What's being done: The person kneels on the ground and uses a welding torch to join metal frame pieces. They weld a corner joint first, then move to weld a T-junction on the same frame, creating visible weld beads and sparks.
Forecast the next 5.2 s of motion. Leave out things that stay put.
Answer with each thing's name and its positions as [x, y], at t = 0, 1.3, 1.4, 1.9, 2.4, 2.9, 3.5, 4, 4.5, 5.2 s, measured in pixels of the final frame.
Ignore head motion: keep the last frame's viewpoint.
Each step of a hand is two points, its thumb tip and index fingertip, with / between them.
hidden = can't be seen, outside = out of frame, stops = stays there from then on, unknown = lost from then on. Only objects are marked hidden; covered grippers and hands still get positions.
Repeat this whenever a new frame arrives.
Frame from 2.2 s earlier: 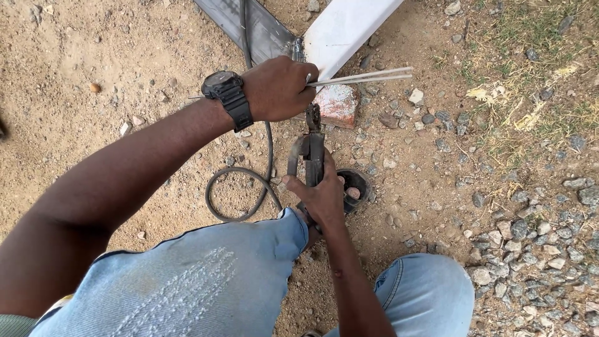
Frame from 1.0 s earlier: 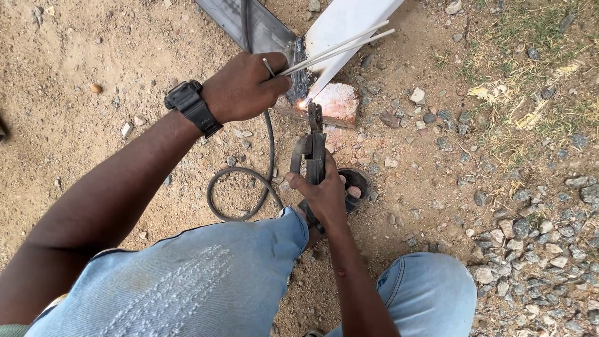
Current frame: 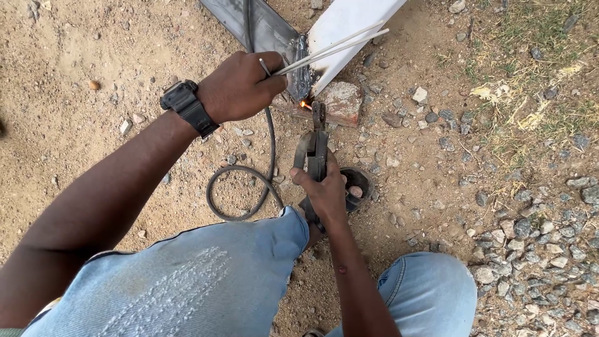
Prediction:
bunch of welding rods: [299, 64] [301, 63] [301, 63] [300, 64] [316, 64] [302, 96] [308, 144] [304, 153] stops
left hand: [283, 78]/[271, 85] [281, 77]/[268, 86] [282, 78]/[270, 86] [280, 77]/[268, 85] [298, 81]/[291, 87] [294, 111]/[285, 113] [303, 153]/[297, 145] [293, 169]/[296, 153] [293, 169]/[296, 154] [296, 169]/[299, 150]
right hand: [294, 173]/[314, 148] [290, 168]/[313, 148] [290, 169]/[310, 148] [291, 170]/[309, 150] [301, 169]/[316, 150] [301, 169]/[315, 155] stops

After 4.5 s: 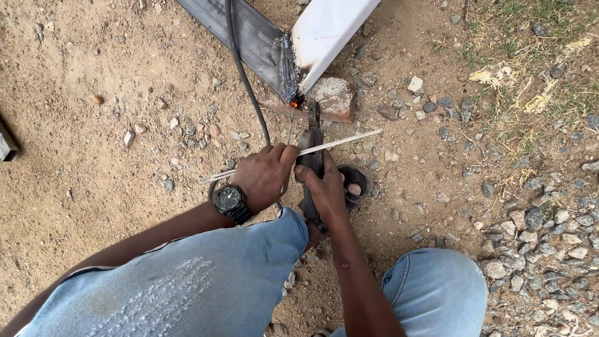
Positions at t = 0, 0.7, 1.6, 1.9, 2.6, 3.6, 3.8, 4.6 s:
bunch of welding rods: [296, 154] [296, 152] [295, 147] [295, 139] [251, 86] [248, 88] [249, 89] [245, 85]
left hand: [286, 169]/[289, 153] [289, 168]/[292, 149] [291, 164]/[284, 151] [289, 155]/[283, 146] [250, 106]/[250, 113] [249, 104]/[251, 108] [249, 104]/[251, 108] [248, 99]/[247, 105]

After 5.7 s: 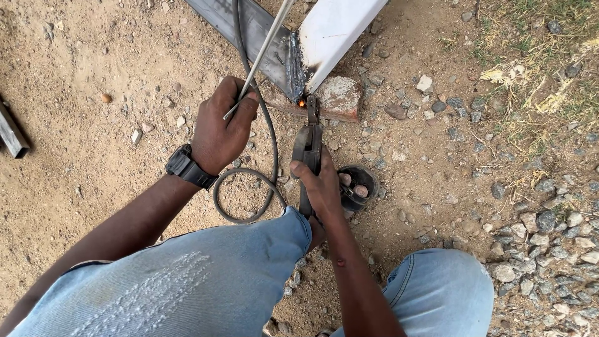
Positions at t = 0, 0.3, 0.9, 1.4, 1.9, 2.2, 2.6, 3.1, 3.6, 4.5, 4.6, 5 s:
black welding electrode holder with cable: [310, 150] [310, 150] [315, 149] [313, 149] [309, 152] [310, 151] [319, 147] [327, 148] [554, 167] [587, 181] outside [475, 213]
bunch of welding rods: [248, 82] [247, 84] [236, 82] [239, 83] [234, 85] [235, 85] [233, 77] [222, 75] [225, 63] [265, 78] [316, 94] [403, 107]
left hand: [253, 95]/[250, 102] [251, 97]/[247, 105] [244, 89]/[238, 97] [244, 91]/[242, 99] [241, 91]/[238, 99] [242, 91]/[240, 98] [240, 88]/[236, 95] [235, 84]/[232, 80] [214, 71]/[223, 41] [249, 86]/[266, 60] [305, 104]/[322, 73] [392, 119]/[410, 90]
right hand: [294, 166]/[304, 145] [293, 164]/[301, 149] [298, 163]/[311, 140] [297, 163]/[307, 146] [291, 165]/[302, 148] [293, 164]/[303, 147] [304, 161]/[314, 143] [313, 162]/[328, 146] [552, 202]/[557, 164] [548, 204]/[587, 205] [549, 218]/[578, 210] [451, 237]/[517, 216]

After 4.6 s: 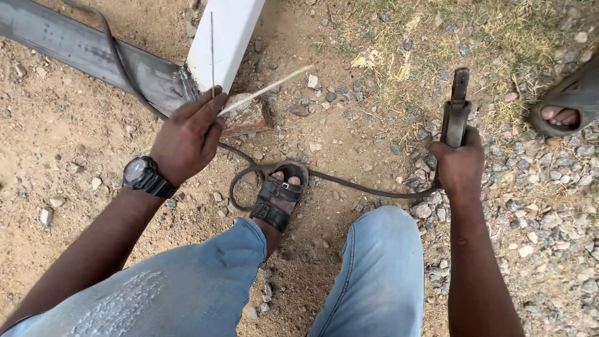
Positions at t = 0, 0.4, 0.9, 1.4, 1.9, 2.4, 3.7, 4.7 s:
black welding electrode holder with cable: [455, 120] [385, 164] [394, 145] [375, 150] [396, 124] [415, 100] [280, 168] [237, 146]
bunch of welding rods: [225, 110] [294, 99] [302, 26] outside outside outside outside outside
left hand: [218, 122]/[223, 93] [289, 109]/[294, 85] [304, 40]/[304, 23] outside outside outside outside/[19, 229] outside
right hand: [434, 148]/[450, 137] [377, 189]/[411, 155] [381, 169]/[421, 136] [369, 148]/[366, 142] unknown

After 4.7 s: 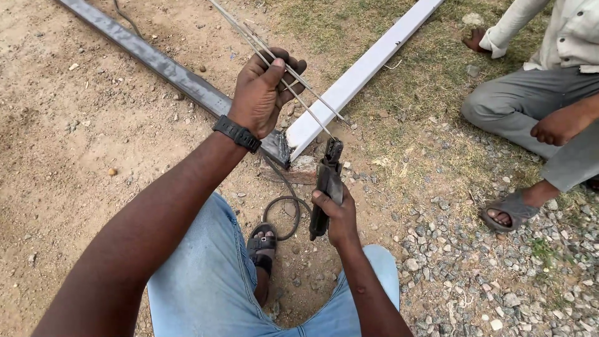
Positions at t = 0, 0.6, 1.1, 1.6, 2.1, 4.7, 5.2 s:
black welding electrode holder with cable: [327, 185] [327, 186] [330, 202] [344, 235] [334, 190] hidden [199, 58]
bunch of welding rods: [276, 67] [284, 72] [264, 66] [199, 49] [157, 101] hidden hidden
single welding rod: [285, 84] [288, 84] [280, 92] [361, 158] [308, 122] hidden hidden
left hand: [280, 61]/[284, 55] [292, 73]/[297, 67] [270, 60]/[274, 56] [187, 36]/[193, 32] [154, 92]/[162, 96] unknown
right hand: [315, 195]/[321, 183] [322, 189]/[318, 186] [326, 209]/[322, 201] [360, 224]/[355, 214] [342, 180]/[331, 180] unknown

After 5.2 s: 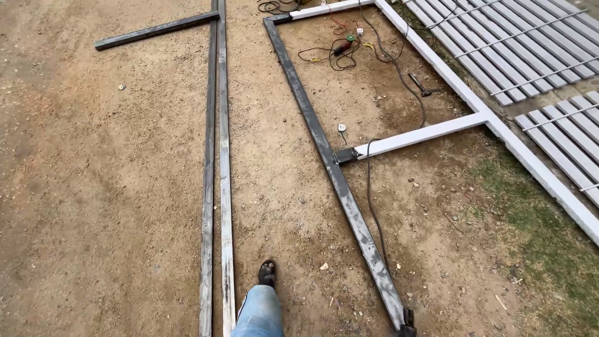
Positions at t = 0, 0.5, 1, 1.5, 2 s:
black welding electrode holder with cable: [408, 324] [394, 270] [353, 177] [349, 155] [357, 145]
bunch of welding rods: hidden [186, 205] [274, 149] [342, 135] [371, 127]
single welding rod: hidden [393, 222] [362, 132] [367, 117] [359, 118]
right hand: [381, 323]/[398, 318] [378, 271]/[389, 273] [346, 177]/[353, 176] [348, 154]/[346, 155] [344, 154]/[343, 157]

